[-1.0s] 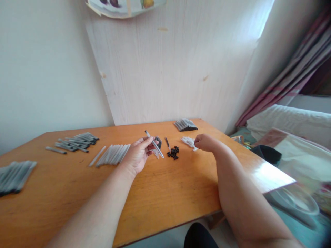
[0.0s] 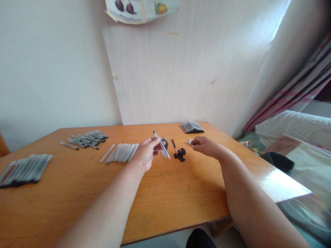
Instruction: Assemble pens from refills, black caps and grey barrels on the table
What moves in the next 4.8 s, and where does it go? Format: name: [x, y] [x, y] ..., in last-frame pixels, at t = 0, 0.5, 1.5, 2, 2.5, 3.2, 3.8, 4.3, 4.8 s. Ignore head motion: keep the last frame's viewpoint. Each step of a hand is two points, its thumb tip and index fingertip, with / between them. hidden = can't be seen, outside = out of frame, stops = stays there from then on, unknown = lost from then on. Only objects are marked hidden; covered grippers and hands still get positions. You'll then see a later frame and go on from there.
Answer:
grey pen with black end: [162, 145] [158, 142] [157, 142] [156, 141] [160, 141] stops
clear pen cap: [191, 143] [181, 145] [170, 150] [171, 151] [171, 150] [172, 148] stops
left hand: [162, 139]/[161, 140] [157, 137]/[156, 138] [155, 136]/[154, 138] [154, 136]/[153, 138] [160, 138]/[160, 140] [163, 140]/[162, 142] stops
right hand: [195, 149]/[193, 148] [182, 145]/[180, 143] [172, 152]/[172, 150] [172, 153]/[172, 152] [172, 152]/[172, 150] [174, 150]/[175, 150] stops

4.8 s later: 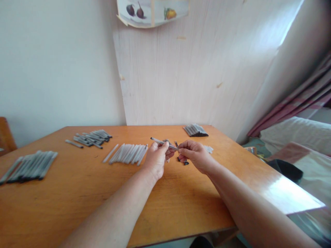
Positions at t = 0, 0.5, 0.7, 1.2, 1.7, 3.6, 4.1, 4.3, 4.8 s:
grey pen with black end: [164, 143] [164, 144] [165, 143] [170, 141] [175, 150] [186, 132] stops
left hand: [170, 142]/[167, 144] [169, 141]/[166, 143] [169, 141]/[166, 143] [173, 147]/[175, 144] [167, 150]/[172, 146] [161, 147]/[162, 141] [161, 147]/[162, 143] stops
right hand: [179, 151]/[180, 150] [183, 144]/[182, 146] [184, 144]/[184, 146] [185, 141]/[185, 148] [180, 150]/[182, 155] [188, 135]/[191, 136] unknown

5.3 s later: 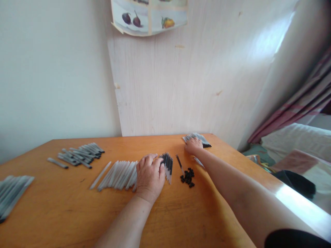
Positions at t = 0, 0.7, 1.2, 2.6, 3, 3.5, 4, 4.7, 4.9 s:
left hand: [162, 166]/[163, 161] [161, 166]/[163, 162] [161, 166]/[163, 162] [155, 161]/[155, 155] [137, 162]/[137, 162] [140, 173]/[140, 174] stops
right hand: [187, 145]/[188, 145] [193, 139]/[192, 141] [195, 143]/[193, 144] [203, 149]/[202, 147] [202, 149]/[200, 148] [202, 149]/[199, 149] [204, 149]/[201, 148] [209, 147]/[206, 145] [208, 147]/[205, 145]

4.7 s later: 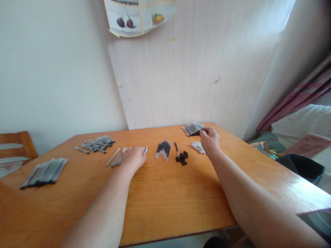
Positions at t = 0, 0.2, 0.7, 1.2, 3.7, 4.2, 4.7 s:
grey pen barrel: [144, 152] [148, 155] [151, 147] [147, 144] [154, 141] stops
left hand: [143, 157]/[143, 156] [145, 157]/[144, 157] [150, 150]/[151, 148] [152, 144]/[152, 141] stops
right hand: [202, 132]/[201, 131] [201, 133]/[200, 131] [192, 137]/[191, 137] [182, 146]/[179, 146] [172, 147]/[174, 147] unknown

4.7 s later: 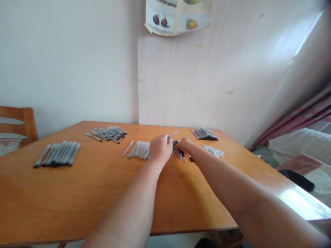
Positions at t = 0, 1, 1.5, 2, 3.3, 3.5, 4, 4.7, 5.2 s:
grey pen barrel: [171, 137] [172, 137] [173, 138] [177, 143] [179, 152] [179, 152] [180, 152] [184, 153] [185, 152]
thin black pen refill: hidden [179, 141] [196, 139] [204, 140] [199, 141] [198, 142] [195, 144] [190, 147] hidden
left hand: [171, 140]/[169, 140] [171, 140]/[170, 141] [174, 142]/[171, 143] [178, 147]/[176, 149] [183, 155]/[182, 156] [183, 155]/[182, 156] [185, 155]/[184, 157] [190, 155]/[189, 157] [189, 154]/[187, 157]

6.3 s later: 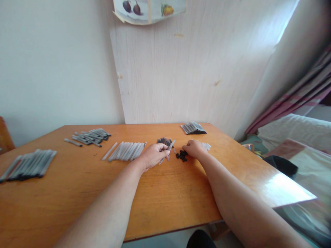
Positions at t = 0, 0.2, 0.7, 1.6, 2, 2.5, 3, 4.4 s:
small black end cap: [184, 147] [187, 143] [181, 141] stops
right hand: [185, 148]/[188, 150] [187, 143]/[188, 146] [183, 141]/[183, 140] [181, 143]/[181, 141] [181, 144]/[180, 141] [180, 144]/[179, 140] [181, 142]/[179, 141] [181, 138]/[179, 142]

